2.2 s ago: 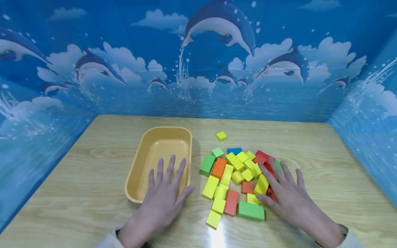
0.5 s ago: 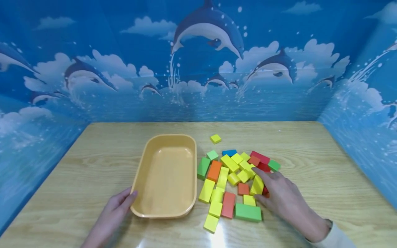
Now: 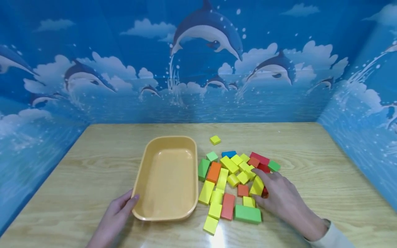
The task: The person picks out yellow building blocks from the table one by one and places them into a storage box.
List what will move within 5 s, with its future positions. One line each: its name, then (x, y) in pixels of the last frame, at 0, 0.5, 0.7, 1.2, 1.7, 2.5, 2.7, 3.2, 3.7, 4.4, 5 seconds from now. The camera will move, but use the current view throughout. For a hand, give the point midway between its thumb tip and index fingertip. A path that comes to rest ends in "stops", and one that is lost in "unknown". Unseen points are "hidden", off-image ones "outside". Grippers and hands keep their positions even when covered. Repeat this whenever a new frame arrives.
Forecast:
yellow arch block: (257, 186) (247, 183) (230, 182) (185, 200) (182, 202) (177, 189) stops
yellow square block: (249, 202) (249, 202) (249, 202) (249, 202) (249, 202) (249, 202) (249, 202) (249, 203) (249, 202) (248, 202) (228, 196)
long green rectangular block: (247, 214) (247, 214) (247, 214) (247, 214) (247, 214) (247, 214) (247, 214) (249, 219) (247, 225) stops
right hand: (253, 184) (245, 185) (227, 187) (182, 200) (178, 205) (246, 178) (250, 189) (248, 207) (246, 207) (243, 206) (226, 203)

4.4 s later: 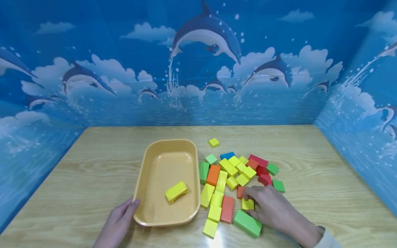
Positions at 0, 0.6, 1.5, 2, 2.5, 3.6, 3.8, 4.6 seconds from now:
yellow square block: (247, 204) (228, 198) (175, 208) stops
yellow cube block: (215, 214) (215, 214) (215, 214) (215, 214) (215, 214) (211, 214) (212, 212) (203, 208)
right hand: (243, 208) (225, 205) (179, 209) (205, 198) (213, 213) (209, 215) (210, 210) (204, 206)

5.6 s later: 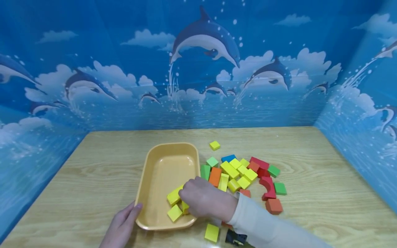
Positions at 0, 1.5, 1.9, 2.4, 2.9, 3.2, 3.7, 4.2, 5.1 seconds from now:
yellow cube block: (185, 207) (194, 210) stops
small flat yellow block: (215, 145) (215, 145) (213, 149) (205, 156) (191, 168) (191, 173) (192, 184) (192, 200) (192, 200)
right hand: (187, 208) (205, 150) (211, 153) (207, 148) (187, 170) (189, 189) (188, 197) (192, 192) (201, 247)

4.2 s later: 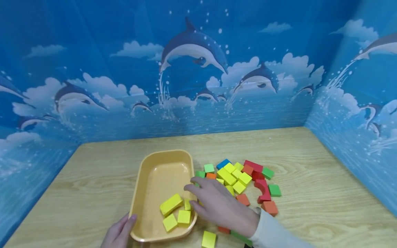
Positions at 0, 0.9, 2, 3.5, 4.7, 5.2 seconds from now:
tan plastic storage tray: (164, 196) (164, 195) (155, 196) stops
flat yellow square block: (209, 240) (205, 242) (190, 207) (172, 187) stops
left hand: (134, 213) (133, 212) (123, 214) (121, 210) stops
right hand: (186, 198) outside (184, 210) (168, 185) (210, 211) (211, 212)

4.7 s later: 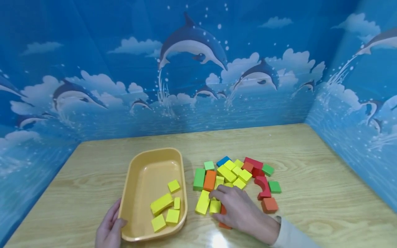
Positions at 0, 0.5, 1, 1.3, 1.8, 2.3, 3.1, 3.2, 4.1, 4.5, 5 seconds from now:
yellow cylinder block: (215, 206) (214, 207) (197, 194) (174, 193) (143, 215) (142, 218) (137, 220) stops
long yellow rectangular block: (203, 203) (203, 203) (203, 203) (203, 203) (203, 203) (203, 203) hidden hidden (202, 203) (183, 194) (167, 208)
right hand: (210, 208) (211, 209) (193, 193) (169, 194) (138, 217) (137, 219) (183, 200) (188, 198) (195, 202) (174, 192) (158, 210)

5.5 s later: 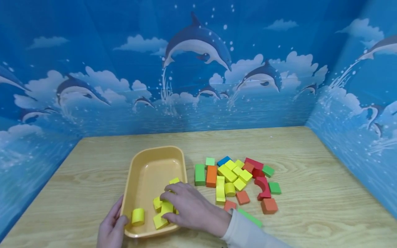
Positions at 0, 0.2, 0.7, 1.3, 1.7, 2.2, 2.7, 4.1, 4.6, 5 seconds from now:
small yellow cube block: (239, 164) (239, 164) (238, 163) (236, 163) (237, 163) (208, 160) hidden (156, 207) stops
right hand: (160, 209) (163, 204) (205, 160) (236, 161) (237, 163) (204, 163) (158, 197) (231, 177) (246, 178) (243, 174)

